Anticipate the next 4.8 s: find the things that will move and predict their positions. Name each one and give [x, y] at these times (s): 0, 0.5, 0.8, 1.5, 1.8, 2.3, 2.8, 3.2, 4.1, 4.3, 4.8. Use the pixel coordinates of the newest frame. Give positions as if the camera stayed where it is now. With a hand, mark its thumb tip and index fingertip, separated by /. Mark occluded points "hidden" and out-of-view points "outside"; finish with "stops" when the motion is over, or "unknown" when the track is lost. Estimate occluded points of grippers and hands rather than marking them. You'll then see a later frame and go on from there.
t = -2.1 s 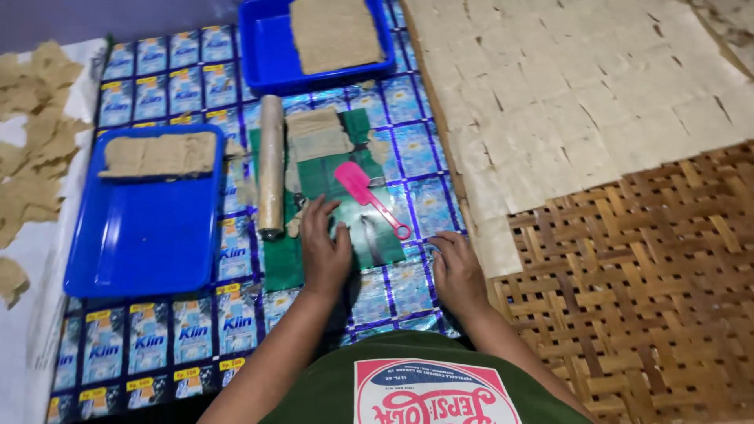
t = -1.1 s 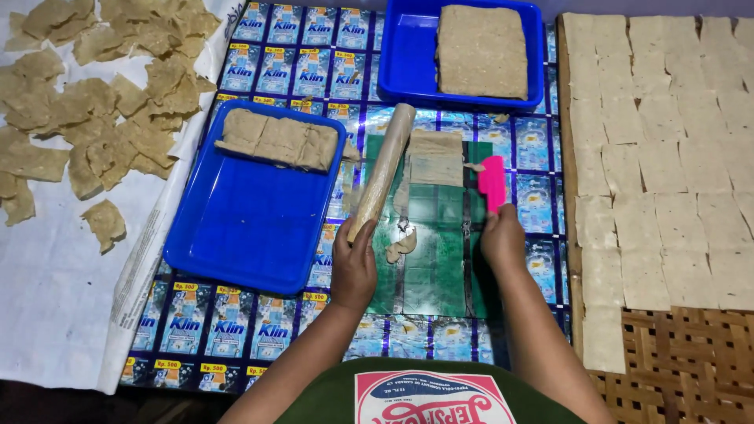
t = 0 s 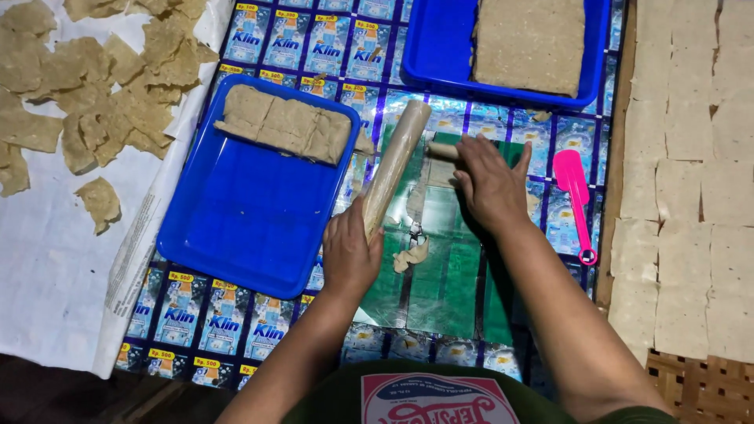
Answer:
wooden rolling pin: [392, 168] [391, 171] [392, 171] [422, 152] [450, 181] [456, 168] [454, 167] [453, 176] [460, 233] [453, 211] [446, 171]
thin sheet of dough: [445, 163] [458, 170] [448, 171] [456, 171] [455, 178] [454, 189] [455, 191] [456, 169] [459, 192] [457, 187] [448, 203]
small dough scrap: [410, 257] [403, 262] [444, 194] hidden hidden hidden hidden hidden hidden hidden hidden
left hand: [381, 231]/[361, 198] [381, 230]/[361, 197] [382, 233]/[362, 199] [393, 220]/[376, 180] [413, 201]/[428, 163] [427, 142]/[411, 152] [416, 138]/[413, 140] [416, 156]/[415, 133] [411, 242]/[408, 203] [418, 210]/[411, 172] [419, 138]/[410, 105]
right hand: [453, 171]/[458, 144] [413, 262]/[413, 261] [460, 170]/[460, 170] [465, 182]/[466, 183] [484, 160]/[507, 162] [494, 156]/[504, 165] [502, 156]/[503, 130] [492, 169]/[502, 139] [479, 259]/[507, 219] [481, 222]/[513, 184] [491, 139]/[512, 107]

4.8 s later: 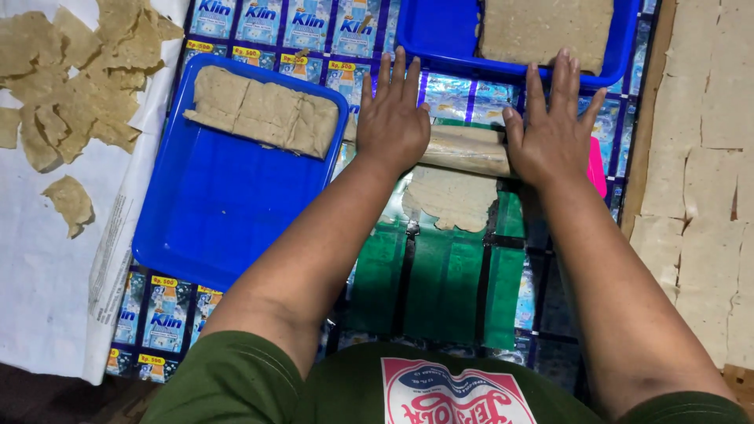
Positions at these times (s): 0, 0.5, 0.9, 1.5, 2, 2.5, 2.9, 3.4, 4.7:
wooden rolling pin: [454, 148] [457, 192] [460, 226] [455, 197] [454, 157] [461, 203] [475, 242] [467, 227] [395, 187]
pink plastic spatula: [600, 185] [600, 185] [600, 185] [600, 185] [600, 185] [600, 185] [600, 185] [597, 186] [496, 264]
thin sheet of dough: [455, 183] [461, 169] [463, 181] [459, 172] [453, 189] [461, 173] [466, 183] stops
left hand: [422, 105]/[411, 62] [416, 185]/[416, 151] [404, 233]/[411, 201] [427, 189]/[415, 149] [422, 107]/[412, 63] [417, 205]/[418, 167] [417, 275]/[415, 237] [429, 249]/[408, 216] [393, 266]/[392, 239]
right hand: [509, 106]/[538, 64] [495, 188]/[511, 150] [490, 235]/[511, 194] [493, 191]/[524, 149] [513, 103]/[543, 61] [496, 199]/[513, 155] [493, 269]/[516, 227] [580, 215]/[599, 192] [492, 272]/[504, 269]

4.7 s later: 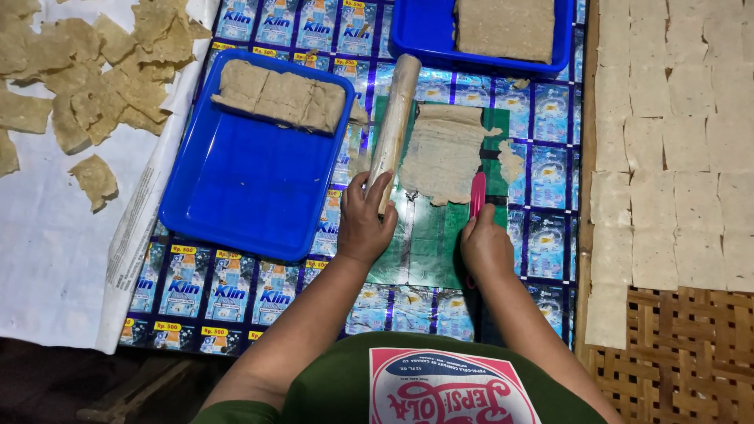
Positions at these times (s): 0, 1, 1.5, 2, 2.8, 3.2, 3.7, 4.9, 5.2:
pink plastic spatula: [475, 214] [431, 219] [422, 215] [422, 176] [537, 171] [525, 155] [502, 148] [520, 197] [507, 195]
right hand: [472, 220]/[482, 220] [429, 225]/[438, 224] [419, 223]/[427, 222] [420, 184]/[429, 184] [523, 169]/[528, 165] [513, 156]/[514, 156] [490, 149]/[492, 153] [511, 199]/[511, 199] [497, 194]/[497, 197]

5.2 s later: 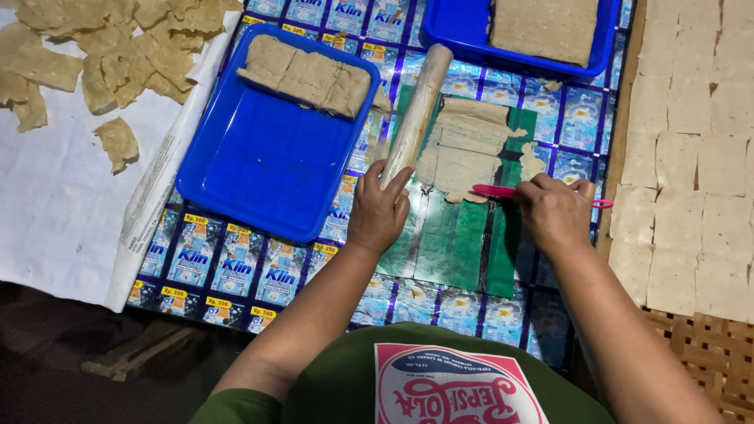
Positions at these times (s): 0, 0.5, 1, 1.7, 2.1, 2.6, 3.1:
pink plastic spatula: [533, 197] [490, 186] [517, 240] [462, 237] [532, 246] [531, 245] [521, 204]
ragged strip of dough: hidden [459, 197] [459, 197] [441, 197] [417, 190] stops
left hand: [404, 192]/[413, 169] [403, 193]/[413, 169] [403, 192]/[414, 169] [404, 195]/[414, 172] [403, 196]/[415, 172] [405, 197]/[411, 173] [476, 204]/[473, 166]
right hand: [522, 194]/[521, 198] [478, 191]/[480, 188] [511, 235]/[515, 250] [457, 241]/[459, 239] [527, 249]/[511, 226] [523, 243]/[508, 224] [499, 195]/[499, 191]

